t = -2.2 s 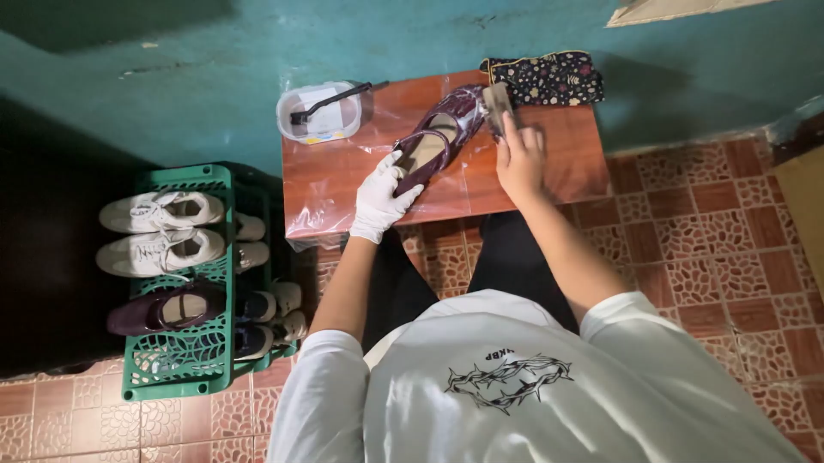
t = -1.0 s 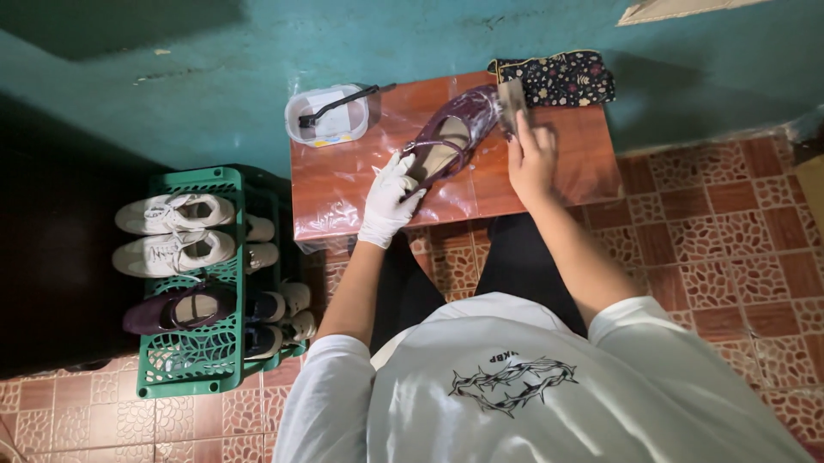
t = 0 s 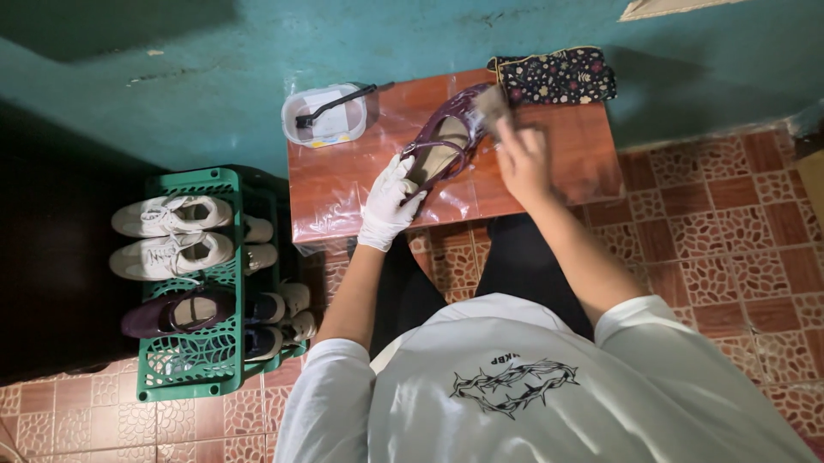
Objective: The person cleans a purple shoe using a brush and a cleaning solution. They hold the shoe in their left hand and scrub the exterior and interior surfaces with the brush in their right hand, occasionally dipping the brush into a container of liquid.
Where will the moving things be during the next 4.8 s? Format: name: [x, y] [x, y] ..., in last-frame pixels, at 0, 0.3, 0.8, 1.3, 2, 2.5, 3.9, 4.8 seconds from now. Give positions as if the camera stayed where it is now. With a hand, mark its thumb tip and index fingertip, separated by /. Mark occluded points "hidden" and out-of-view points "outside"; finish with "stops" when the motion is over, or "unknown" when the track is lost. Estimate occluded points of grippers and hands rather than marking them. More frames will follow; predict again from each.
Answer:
purple strap shoe: [448, 138] [450, 138] [449, 137] [448, 136] [441, 138] [442, 138] [434, 144] [427, 145]
wooden scrub brush: [494, 113] [480, 125] [493, 114] [468, 135] [459, 143] [469, 135] [452, 145] [443, 158]
left hand: [429, 190]/[417, 190] [428, 189]/[414, 191] [427, 191]/[415, 192] [429, 191]/[415, 189] [420, 189]/[405, 186] [424, 191]/[408, 188] [396, 174]/[386, 180] [391, 172]/[384, 183]
right hand: [499, 145]/[498, 120] [491, 152]/[485, 132] [500, 143]/[497, 122] [485, 157]/[475, 144] [477, 169]/[468, 148] [478, 162]/[473, 137] [470, 172]/[461, 155] [456, 183]/[447, 164]

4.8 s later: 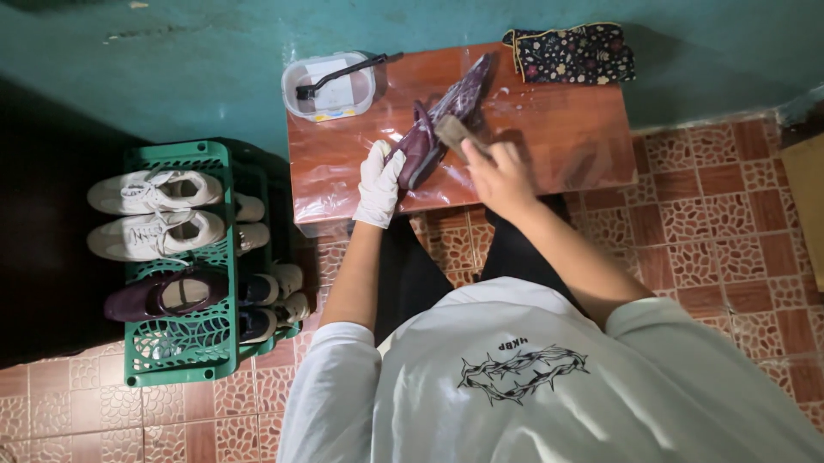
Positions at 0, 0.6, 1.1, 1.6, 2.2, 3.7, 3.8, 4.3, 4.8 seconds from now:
purple strap shoe: [440, 123] [441, 122] [449, 122] [457, 115] [458, 114] [466, 105] stops
wooden scrub brush: [460, 138] [463, 138] [485, 106] [464, 134] [459, 136] [466, 132] [481, 126] [465, 136] [456, 142]
left hand: [401, 151]/[393, 162] [402, 150]/[394, 161] [415, 157]/[402, 168] [423, 161]/[412, 170] [425, 163]/[413, 171] [454, 180]/[440, 154] [457, 181]/[442, 156] [463, 183]/[439, 158] [455, 180]/[431, 162]
right hand: [472, 165]/[464, 145] [476, 165]/[467, 142] [488, 146]/[484, 119] [476, 167]/[467, 143] [460, 184]/[447, 161] [481, 168]/[468, 141] [486, 163]/[479, 132] [482, 173]/[471, 142] [469, 177]/[459, 150]

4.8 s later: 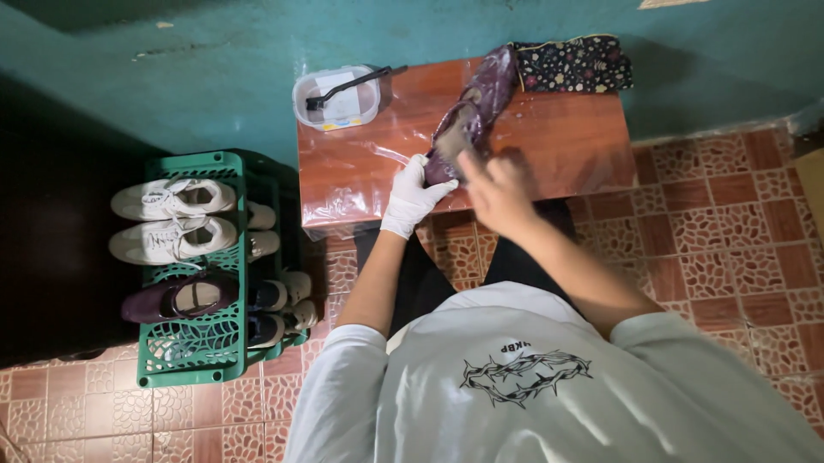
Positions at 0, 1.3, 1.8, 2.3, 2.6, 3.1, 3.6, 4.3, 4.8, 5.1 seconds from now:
purple strap shoe: [471, 116] [468, 114] [472, 116] [472, 119] [473, 118] [468, 114] [466, 115] [445, 108] [444, 105] [438, 105]
wooden scrub brush: [457, 149] [453, 157] [470, 137] [471, 124] [470, 128] [444, 161] [494, 127] [463, 148] [456, 162] [457, 157]
left hand: [457, 186]/[434, 169] [448, 185]/[429, 174] [457, 189]/[435, 173] [460, 190]/[439, 172] [462, 191]/[440, 171] [451, 187]/[435, 172] [452, 185]/[428, 171] [438, 165]/[421, 158] [433, 163]/[417, 155] [432, 159]/[416, 152]
right hand: [470, 183]/[459, 156] [464, 190]/[457, 160] [471, 181]/[471, 151] [478, 158]/[474, 128] [480, 155]/[475, 125] [460, 191]/[446, 165] [502, 161]/[501, 131] [482, 172]/[471, 157] [478, 183]/[464, 168] [474, 182]/[465, 162]

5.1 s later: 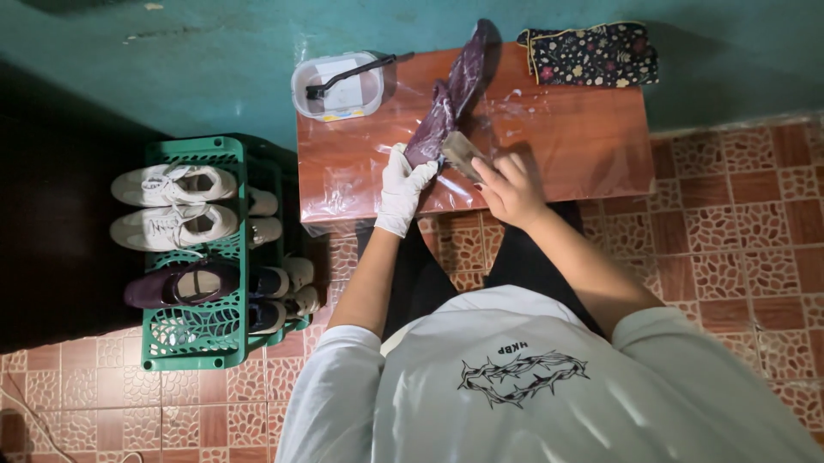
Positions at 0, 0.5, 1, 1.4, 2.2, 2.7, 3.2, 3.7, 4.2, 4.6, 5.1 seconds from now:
purple strap shoe: [447, 98] [448, 98] [448, 99] [446, 96] [447, 98] [447, 97] [446, 97] [446, 97] [444, 100] [449, 107] [455, 113]
wooden scrub brush: [465, 156] [472, 143] [481, 132] [463, 154] [478, 135] [472, 141] [466, 153] [475, 138] [466, 156] [483, 130] [488, 126]
left hand: [438, 155]/[422, 147] [438, 156]/[423, 149] [437, 157]/[422, 149] [437, 155]/[421, 147] [437, 158]/[421, 151] [435, 155]/[421, 147] [437, 156]/[422, 147] [435, 157]/[420, 147] [432, 158]/[419, 148] [432, 162]/[420, 151] [445, 181]/[421, 163]
right hand: [482, 182]/[472, 162] [487, 173]/[478, 150] [495, 161]/[488, 137] [484, 177]/[473, 160] [490, 163]/[485, 138] [492, 165]/[482, 146] [489, 172]/[476, 157] [492, 163]/[482, 142] [484, 174]/[473, 161] [500, 157]/[491, 136] [504, 155]/[490, 137]

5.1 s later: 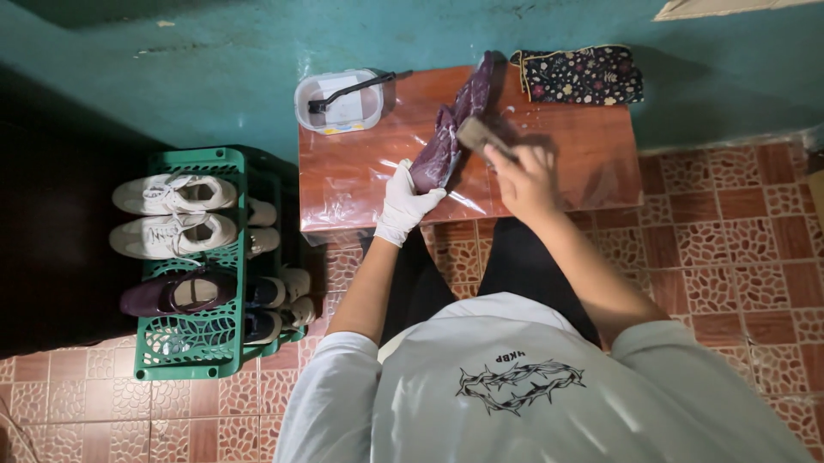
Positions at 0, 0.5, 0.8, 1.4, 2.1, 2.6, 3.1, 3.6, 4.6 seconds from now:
purple strap shoe: [452, 126] [452, 127] [452, 126] [460, 135] [460, 138] [462, 139] [464, 141] stops
wooden scrub brush: [483, 139] [496, 127] [498, 129] [501, 143] [486, 162] [480, 165] [534, 115] [533, 114] [521, 125]
right hand: [499, 167]/[485, 149] [503, 160]/[497, 136] [506, 163]/[501, 138] [513, 172]/[505, 153] [498, 193]/[488, 172] [500, 191]/[481, 174] [543, 148]/[540, 119] [543, 151]/[537, 120] [518, 163]/[516, 136]

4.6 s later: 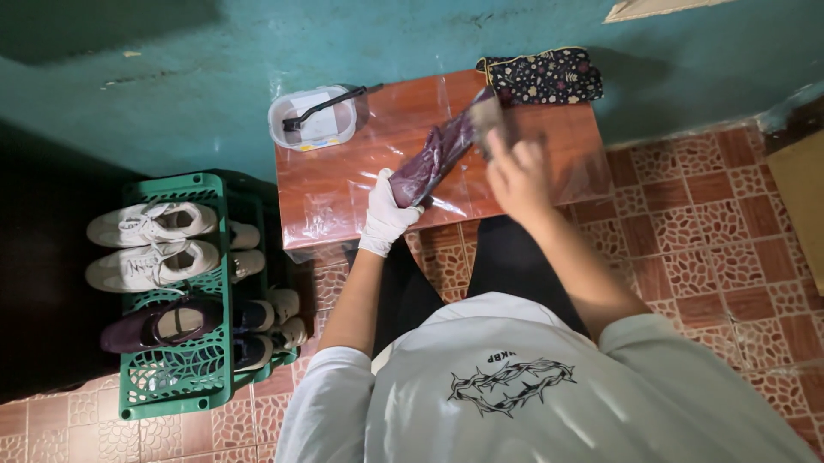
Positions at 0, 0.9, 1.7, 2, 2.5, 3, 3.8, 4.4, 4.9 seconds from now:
wooden scrub brush: [489, 125] [462, 147] [447, 154] [438, 164] [472, 118] [456, 136] [427, 167] [463, 120] [426, 154]
right hand: [491, 162]/[485, 136] [474, 178]/[469, 151] [462, 186]/[449, 161] [460, 191]/[443, 175] [481, 156]/[477, 122] [474, 163]/[467, 131] [453, 192]/[432, 173] [481, 156]/[464, 125] [452, 180]/[431, 156]

